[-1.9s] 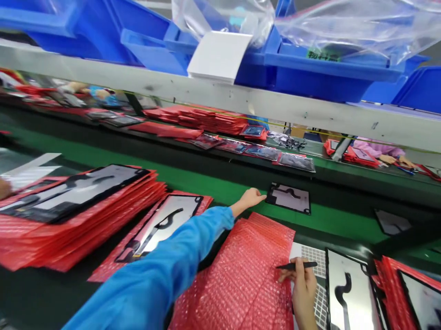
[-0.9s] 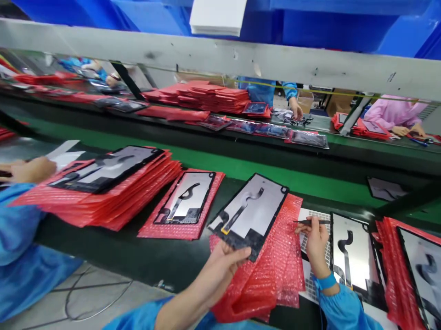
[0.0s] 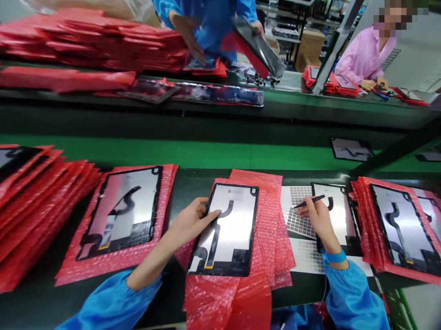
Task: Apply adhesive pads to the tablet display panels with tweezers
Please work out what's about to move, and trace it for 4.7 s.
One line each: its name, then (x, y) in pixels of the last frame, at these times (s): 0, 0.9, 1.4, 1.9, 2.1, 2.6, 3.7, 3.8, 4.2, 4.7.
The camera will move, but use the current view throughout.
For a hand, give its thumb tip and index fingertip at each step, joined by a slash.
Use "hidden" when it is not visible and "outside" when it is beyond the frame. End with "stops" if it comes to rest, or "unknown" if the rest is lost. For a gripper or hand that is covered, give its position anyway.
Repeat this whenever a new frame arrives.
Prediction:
black tweezers: (309, 202) (276, 201) (276, 205) (276, 206) (284, 202) (315, 249) (312, 251) (314, 249) (286, 208) (231, 192)
right hand: (306, 196)/(305, 201) (272, 195)/(272, 203) (272, 201)/(271, 209) (271, 201)/(270, 208) (282, 198)/(281, 205) (312, 244)/(310, 248) (308, 246)/(306, 253) (312, 242)/(309, 250) (283, 201)/(283, 209) (222, 186)/(229, 196)

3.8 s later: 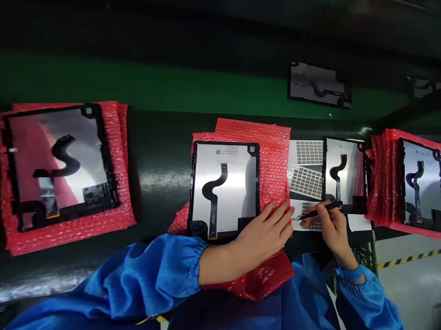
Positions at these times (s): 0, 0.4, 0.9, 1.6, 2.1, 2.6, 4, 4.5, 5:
black tweezers: (320, 211) (295, 169) (217, 145) (216, 151) (216, 150) (284, 163) (281, 164) (275, 175) (284, 156)
tablet display panel with ribbon cable: (224, 191) (224, 191) (224, 191) (224, 191) (224, 191) (227, 201) (61, 168) stops
tablet display panel with ribbon cable: (320, 84) (320, 84) (320, 84) (320, 84) (320, 84) (320, 84) (320, 84) (229, 70) (173, 61)
left hand: (284, 238)/(288, 223) (263, 228)/(261, 202) (237, 222)/(236, 179) (228, 212)/(231, 186) (237, 229)/(237, 187) (198, 171)/(198, 179) (159, 80)/(152, 79) (195, 43)/(192, 47) outside
right hand: (318, 205)/(313, 211) (294, 160)/(290, 170) (201, 135)/(215, 151) (200, 146)/(214, 156) (200, 140)/(216, 154) (279, 155)/(279, 162) (284, 157)/(275, 163) (265, 177)/(259, 171) (269, 167)/(271, 158)

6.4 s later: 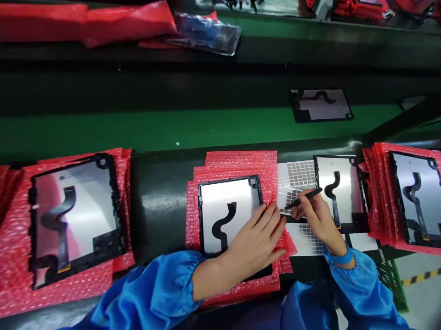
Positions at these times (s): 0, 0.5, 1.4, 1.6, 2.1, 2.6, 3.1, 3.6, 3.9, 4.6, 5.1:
black tweezers: (303, 199) (302, 200) (303, 197) (302, 198) (308, 192) (274, 190) (274, 189) (273, 189) (274, 189) (320, 208) (321, 232)
left hand: (287, 250)/(285, 218) (287, 250)/(285, 218) (284, 251)/(284, 217) (285, 250)/(284, 214) (287, 262)/(283, 230) (268, 250)/(264, 220) (266, 252)/(263, 220) (266, 253)/(260, 213) (265, 254)/(259, 214) (267, 251)/(261, 212) (279, 277)/(287, 248)
right hand: (300, 198)/(299, 197) (300, 199)/(297, 199) (301, 196)/(299, 196) (300, 198)/(298, 197) (306, 189)/(304, 193) (271, 185)/(272, 190) (270, 185)/(271, 191) (270, 186)/(271, 192) (271, 187)/(271, 192) (313, 211)/(311, 206) (314, 235)/(310, 233)

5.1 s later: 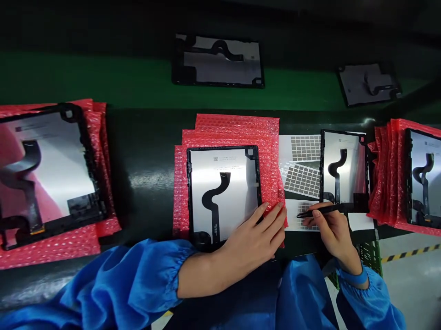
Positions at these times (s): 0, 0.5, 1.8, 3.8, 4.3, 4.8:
black tweezers: (321, 210) (320, 209) (217, 162) (277, 161) (280, 162) (283, 163)
tablet display panel with ribbon cable: (225, 196) (225, 196) (225, 196) outside (26, 172) (26, 172)
tablet display panel with ribbon cable: (218, 61) (218, 61) (218, 61) (218, 61) outside (159, 120)
left hand: (274, 250)/(284, 224) (276, 248)/(284, 223) (236, 243)/(241, 206) outside outside unknown
right hand: (314, 212)/(309, 210) (313, 211)/(309, 210) (203, 164)/(210, 169) (271, 160)/(271, 157) unknown

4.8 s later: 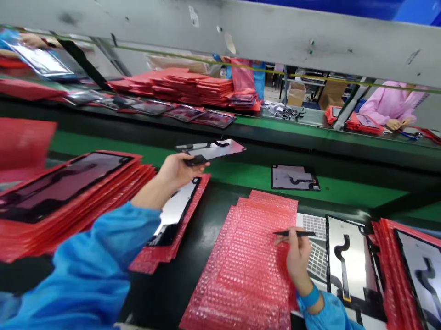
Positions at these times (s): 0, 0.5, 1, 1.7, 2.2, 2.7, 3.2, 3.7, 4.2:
black tweezers: (294, 234) (325, 228) (320, 237) (308, 231) (306, 231) (307, 231) (329, 286) (327, 301) (329, 292)
tablet display panel with ribbon cable: (233, 192) (262, 247) (266, 245) stops
right hand: (292, 229)/(288, 232) (322, 223)/(320, 225) (316, 232)/(315, 237) (308, 228)/(305, 234) (303, 228)/(301, 232) (302, 228)/(300, 232) (323, 283)/(319, 285) (319, 298)/(316, 300) (327, 287)/(325, 294)

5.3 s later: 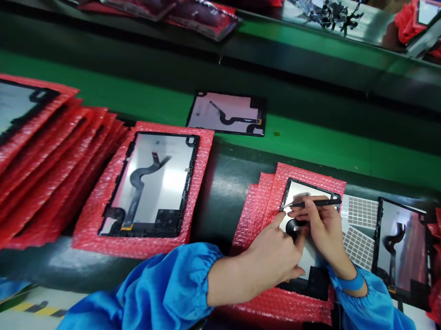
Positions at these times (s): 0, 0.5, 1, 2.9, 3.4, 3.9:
black tweezers: (314, 204) (317, 202) (341, 219) (387, 220) (379, 234) (371, 231)
tablet display panel with ribbon cable: (307, 238) (307, 238) (304, 245) (150, 186) stops
tablet display panel with ribbon cable: (227, 114) (227, 114) (227, 114) (208, 55) (280, 234) (287, 242)
left hand: (302, 274)/(299, 230) (306, 276)/(298, 233) (280, 208)/(279, 211) (144, 2)/(148, 22) (294, 195)/(284, 186) (300, 235)/(295, 218)
right hand: (305, 199)/(301, 201) (312, 199)/(306, 200) (338, 215)/(330, 210) (390, 217)/(374, 209) (378, 232)/(364, 226) (369, 229)/(358, 227)

